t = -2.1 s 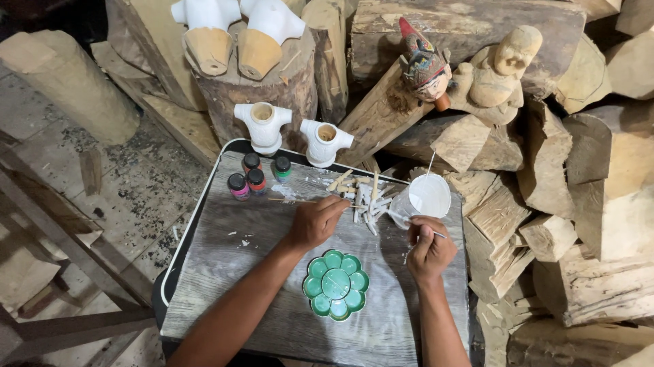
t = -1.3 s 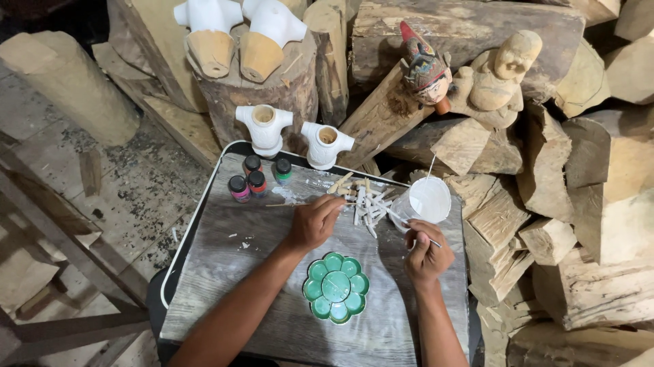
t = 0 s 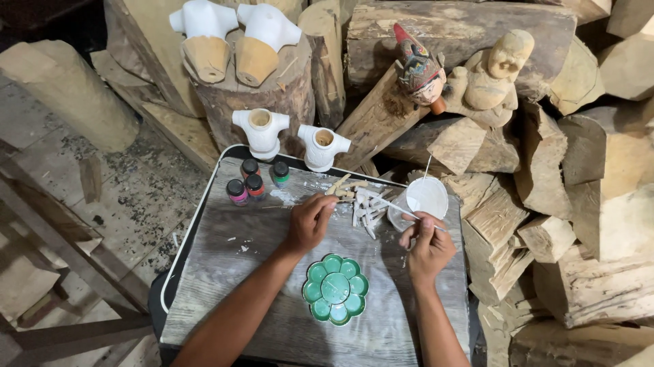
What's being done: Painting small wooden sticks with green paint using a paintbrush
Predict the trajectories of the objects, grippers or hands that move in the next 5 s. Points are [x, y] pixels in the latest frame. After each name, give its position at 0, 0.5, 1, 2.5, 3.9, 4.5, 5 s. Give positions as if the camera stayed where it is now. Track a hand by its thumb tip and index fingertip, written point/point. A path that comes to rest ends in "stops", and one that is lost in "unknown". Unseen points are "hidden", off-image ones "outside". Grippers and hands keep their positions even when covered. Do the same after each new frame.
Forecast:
thin paintbrush: [411, 214] [406, 218] [412, 221] [406, 220] [405, 220] [400, 221] [398, 226]
small carved wooden stick piece: [363, 196] [362, 199] [361, 200] [362, 203] [361, 203] [364, 212] [365, 217]
right hand: [432, 219]/[416, 215] [426, 221]/[411, 219] [431, 224]/[416, 222] [422, 221]/[408, 220] [420, 223]/[406, 221] [410, 222]/[397, 221] [403, 229]/[392, 225]

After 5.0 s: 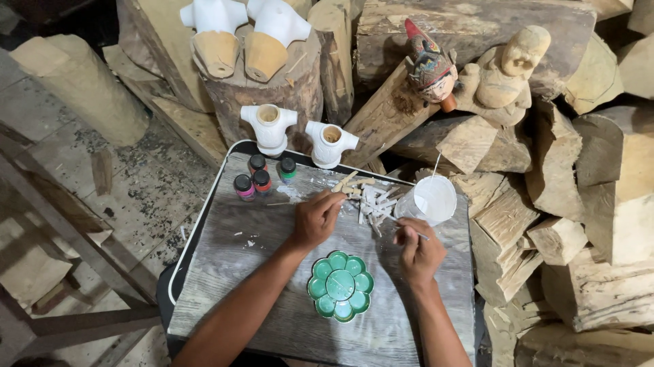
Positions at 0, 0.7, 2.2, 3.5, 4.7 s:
thin paintbrush: [406, 225] [388, 249] [390, 234] [456, 258] [401, 235]
long thin wooden skewer: [314, 202] [313, 204] [316, 211] [329, 221] [331, 222]
left hand: [341, 200]/[348, 198] [343, 200]/[347, 198] [346, 202]/[347, 200] [358, 223]/[358, 217] [359, 222]/[355, 219]
right hand: [411, 229]/[400, 224] [376, 241]/[375, 237] [382, 228]/[379, 228] [455, 254]/[445, 244] [404, 236]/[396, 235]

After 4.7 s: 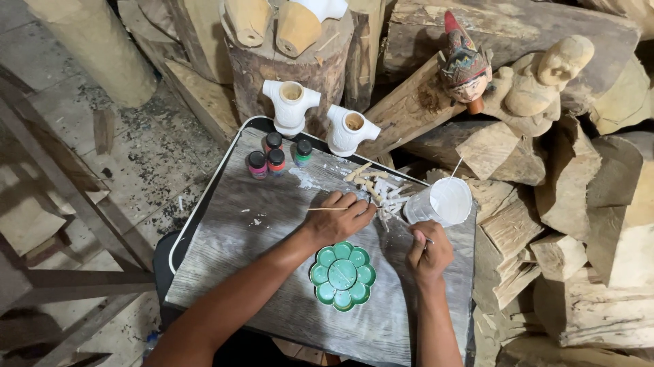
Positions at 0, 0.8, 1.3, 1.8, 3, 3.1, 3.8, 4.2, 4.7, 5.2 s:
long thin wooden skewer: [344, 209] [344, 210] [344, 209] [343, 208] [333, 200] [331, 198] [326, 188] stops
small carved wooden stick piece: [382, 216] [382, 217] [382, 217] [382, 217] [381, 206] [380, 208] [379, 203] stops
left hand: [373, 213]/[369, 209] [372, 213]/[371, 208] [372, 212]/[372, 207] [372, 210]/[374, 205] [367, 198]/[365, 192] [366, 195]/[365, 191] [360, 188]/[361, 187] [360, 189]/[362, 188] [357, 187]/[358, 187] [356, 185]/[357, 184]
right hand: [418, 232]/[407, 231] [420, 234]/[409, 232] [423, 231]/[412, 229] [424, 237]/[412, 235] [413, 236]/[404, 229] [419, 236]/[409, 228] [422, 227]/[411, 222] [427, 222]/[415, 218] [424, 232]/[412, 227] [429, 227]/[414, 222]

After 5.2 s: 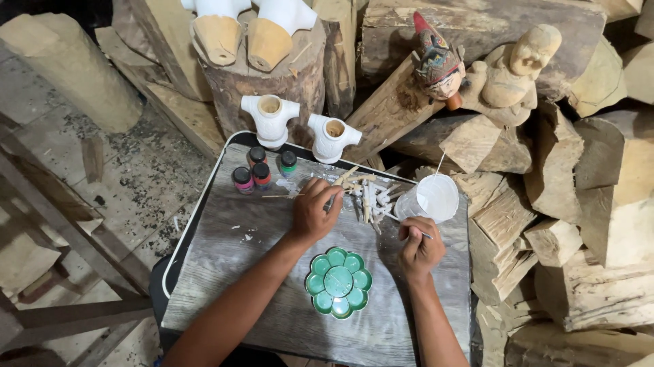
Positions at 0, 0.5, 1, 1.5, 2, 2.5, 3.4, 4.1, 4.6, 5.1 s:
thin paintbrush: [407, 224] [409, 225] [406, 224] [403, 224] [401, 227] [403, 222] [479, 212] [462, 209] [479, 218] [467, 229]
long thin wooden skewer: [309, 195] [308, 193] [308, 192] [307, 192] [307, 191] [305, 189] [321, 186] [324, 184] [322, 186] [319, 186]
right hand: [415, 228]/[402, 224] [415, 230]/[402, 224] [411, 229]/[400, 223] [408, 229]/[398, 223] [402, 233]/[395, 225] [420, 233]/[405, 227] [499, 217]/[482, 215] [458, 202]/[450, 206] [509, 227]/[490, 222] [492, 247]/[470, 232]

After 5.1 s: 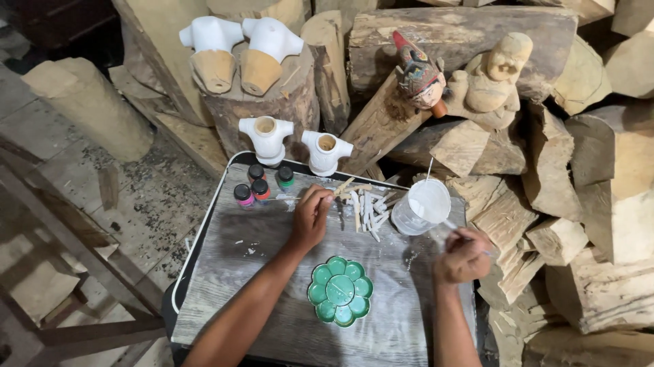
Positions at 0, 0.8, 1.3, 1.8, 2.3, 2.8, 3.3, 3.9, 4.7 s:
thin paintbrush: [457, 230] [403, 236] [404, 232] [407, 228] [402, 233] [401, 232] [388, 238] [385, 237] [398, 238]
long thin wooden skewer: [311, 198] [309, 199] [312, 198] [309, 198] [309, 199] [305, 203] [307, 213] stops
left hand: [328, 195]/[336, 199] [327, 196]/[335, 201] [328, 196]/[337, 201] [328, 196]/[336, 201] [326, 194]/[335, 198] [333, 202]/[336, 204] stops
right hand: [482, 247]/[461, 234] [419, 240]/[399, 235] [413, 234]/[397, 230] [422, 232]/[404, 227] [416, 233]/[397, 232] [410, 236]/[397, 230] [387, 238]/[380, 234] [384, 236]/[377, 234] [396, 238]/[388, 231]

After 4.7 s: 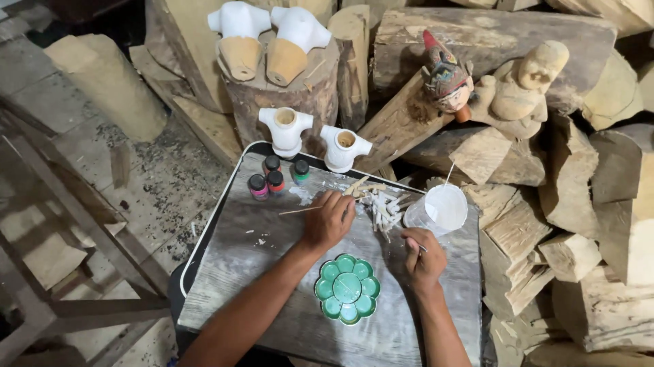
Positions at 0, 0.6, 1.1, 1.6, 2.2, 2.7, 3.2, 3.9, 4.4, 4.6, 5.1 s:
thin paintbrush: [413, 242] [409, 235] [411, 230] [453, 254] [458, 213] [485, 236] [472, 245] [417, 227] [416, 224] [418, 223] [418, 228]
left hand: [353, 200]/[351, 201] [355, 204]/[352, 206] [355, 207]/[351, 212] [353, 205]/[350, 214] [358, 206]/[354, 211] [359, 207]/[355, 210] [358, 208]/[353, 215] [361, 213]/[357, 216] stops
right hand: [411, 241]/[402, 234] [407, 233]/[400, 223] [414, 232]/[406, 224] [454, 254]/[442, 245] [458, 209]/[460, 217] [499, 235]/[480, 237] [478, 258]/[467, 244] [423, 231]/[415, 226] [421, 230]/[413, 224] [425, 232]/[417, 224] [425, 233]/[416, 228]

